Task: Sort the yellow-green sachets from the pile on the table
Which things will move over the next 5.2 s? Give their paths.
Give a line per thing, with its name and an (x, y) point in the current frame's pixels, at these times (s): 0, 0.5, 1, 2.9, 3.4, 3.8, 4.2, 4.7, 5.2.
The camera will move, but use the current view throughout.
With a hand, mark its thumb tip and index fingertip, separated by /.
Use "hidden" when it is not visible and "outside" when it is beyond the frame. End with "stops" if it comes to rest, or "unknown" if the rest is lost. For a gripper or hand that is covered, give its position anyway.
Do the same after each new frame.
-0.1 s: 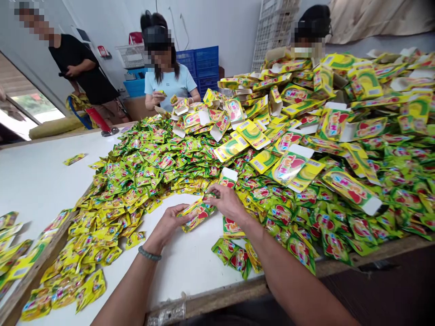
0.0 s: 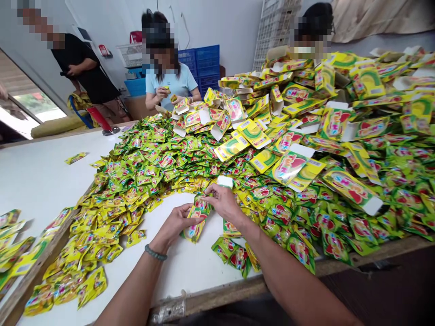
small yellow-green carton: (197, 219) (193, 223) (191, 220) outside hidden hidden hidden hidden hidden
bunch of yellow-green sachets: hidden hidden hidden hidden (154, 219) (189, 200) (194, 210) (192, 212) (189, 212)
left hand: (202, 218)/(202, 209) (201, 222)/(200, 208) (199, 217)/(195, 211) (61, 206)/(41, 201) (152, 221)/(157, 214) (181, 203)/(180, 200) (190, 212)/(190, 204) (183, 205)/(185, 210) (182, 206)/(181, 212)
right hand: (202, 197)/(204, 195) (200, 201)/(199, 199) (202, 199)/(199, 200) (209, 199)/(202, 187) (190, 215)/(189, 216) (197, 195)/(198, 195) (193, 202)/(195, 204) (194, 206)/(194, 207) (188, 214)/(188, 211)

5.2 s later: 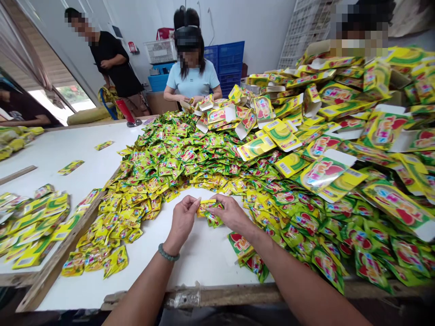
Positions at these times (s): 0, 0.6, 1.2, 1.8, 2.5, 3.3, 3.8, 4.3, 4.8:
bunch of yellow-green sachets: (209, 207) (212, 208) (212, 208) (220, 192) (225, 191) (230, 190) (227, 196) hidden hidden
small yellow-green carton: hidden hidden hidden hidden (221, 202) (207, 202) (212, 209) (209, 206) (159, 194)
left hand: (203, 200)/(200, 206) (211, 210)/(209, 206) (209, 202)/(208, 206) (221, 199)/(219, 194) (207, 197)/(218, 188) (211, 199)/(203, 194) (217, 210)/(212, 202) (211, 204)/(209, 197) (174, 190)/(172, 188)
right hand: (208, 208)/(207, 206) (212, 208)/(211, 207) (214, 195)/(216, 195) (219, 194)/(218, 190) unknown

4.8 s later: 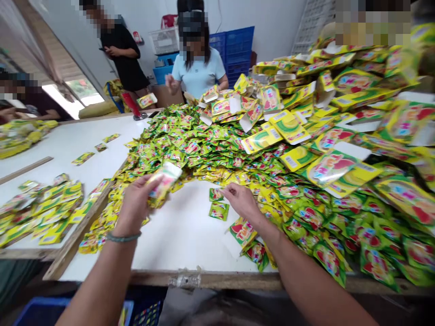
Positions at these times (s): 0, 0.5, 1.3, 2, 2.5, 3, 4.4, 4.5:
bunch of yellow-green sachets: hidden hidden (198, 186) (221, 190) (229, 183) hidden (253, 171) (241, 179)
small yellow-green carton: (242, 232) (242, 232) (242, 232) (242, 232) (242, 232) (242, 232) (226, 190) (221, 188)
right hand: (221, 187)/(224, 193) (217, 212)/(222, 200) (221, 219)/(224, 204) (221, 184)/(222, 189) (230, 180)/(232, 182) unknown

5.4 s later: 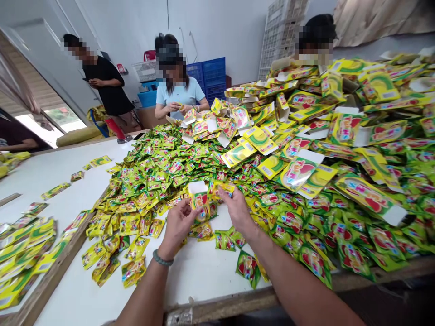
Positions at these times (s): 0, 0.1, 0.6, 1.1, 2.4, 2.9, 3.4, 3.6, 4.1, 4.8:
bunch of yellow-green sachets: (222, 189) (220, 189) (220, 194) (220, 198) hidden hidden hidden hidden hidden hidden
small yellow-green carton: (200, 202) (202, 206) (202, 214) (204, 217) (190, 219) hidden hidden hidden hidden hidden
bunch of yellow-green sachets: hidden hidden hidden hidden hidden (210, 210) (217, 198) (205, 208) (204, 210) (219, 195)
small yellow-green carton: (238, 154) (238, 154) (238, 154) (238, 154) (238, 154) (238, 154) (238, 154) (238, 154) (238, 154) (249, 148)
left hand: (201, 207)/(199, 202) (202, 211)/(201, 209) (198, 208)/(199, 213) (201, 211)/(203, 216) (189, 210)/(188, 204) (182, 218)/(176, 221) unknown
right hand: (216, 190)/(215, 187) (217, 188)/(217, 186) (215, 198)/(217, 196) (213, 202)/(218, 202) (214, 195)/(214, 182) (209, 214)/(211, 208) (213, 200)/(215, 196) (207, 209)/(206, 203) (206, 206)/(208, 196) (217, 197)/(216, 192)

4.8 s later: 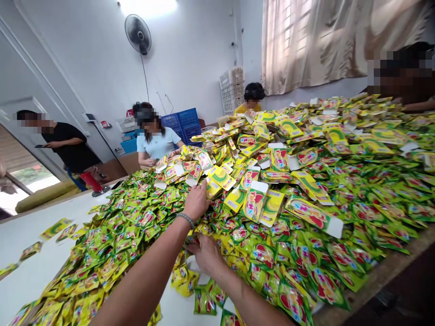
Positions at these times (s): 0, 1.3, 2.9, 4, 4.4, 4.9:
bunch of yellow-green sachets: (192, 241) (188, 251) hidden hidden hidden hidden
small yellow-green carton: (212, 187) (171, 269) hidden hidden hidden hidden
bunch of yellow-green sachets: hidden hidden hidden (178, 261) (177, 264) (203, 252)
left hand: (212, 199)/(206, 180) (166, 266)/(166, 258) (87, 278)/(87, 278) (173, 275)/(174, 259) (175, 268)/(170, 247) (175, 263)/(181, 252)
right hand: (189, 244)/(189, 239) (183, 256)/(189, 255) (184, 286)/(194, 271) (180, 263)/(182, 255) (174, 263)/(181, 266) (202, 248)/(208, 243)

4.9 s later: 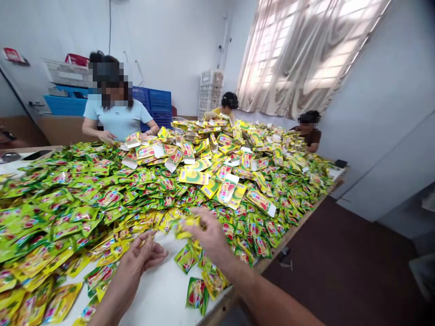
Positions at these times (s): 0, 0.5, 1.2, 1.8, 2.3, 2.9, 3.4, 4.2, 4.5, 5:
bunch of yellow-green sachets: (186, 226) (174, 220) (168, 223) (163, 231) hidden hidden hidden hidden hidden hidden
small yellow-green carton: (227, 189) (164, 211) (152, 248) (151, 255) (144, 252) hidden hidden hidden hidden hidden
left hand: (155, 238)/(156, 231) (143, 239)/(143, 225) (148, 241)/(147, 243) (153, 244)/(151, 243) (151, 244)/(149, 238) unknown
right hand: (188, 222)/(190, 220) (171, 216)/(174, 220) (165, 224)/(166, 221) (163, 237)/(162, 230) (154, 233)/(152, 224) (172, 216)/(169, 211) (183, 266)/(176, 247) (153, 245)/(154, 242) (152, 238)/(154, 244) (154, 233)/(157, 242)

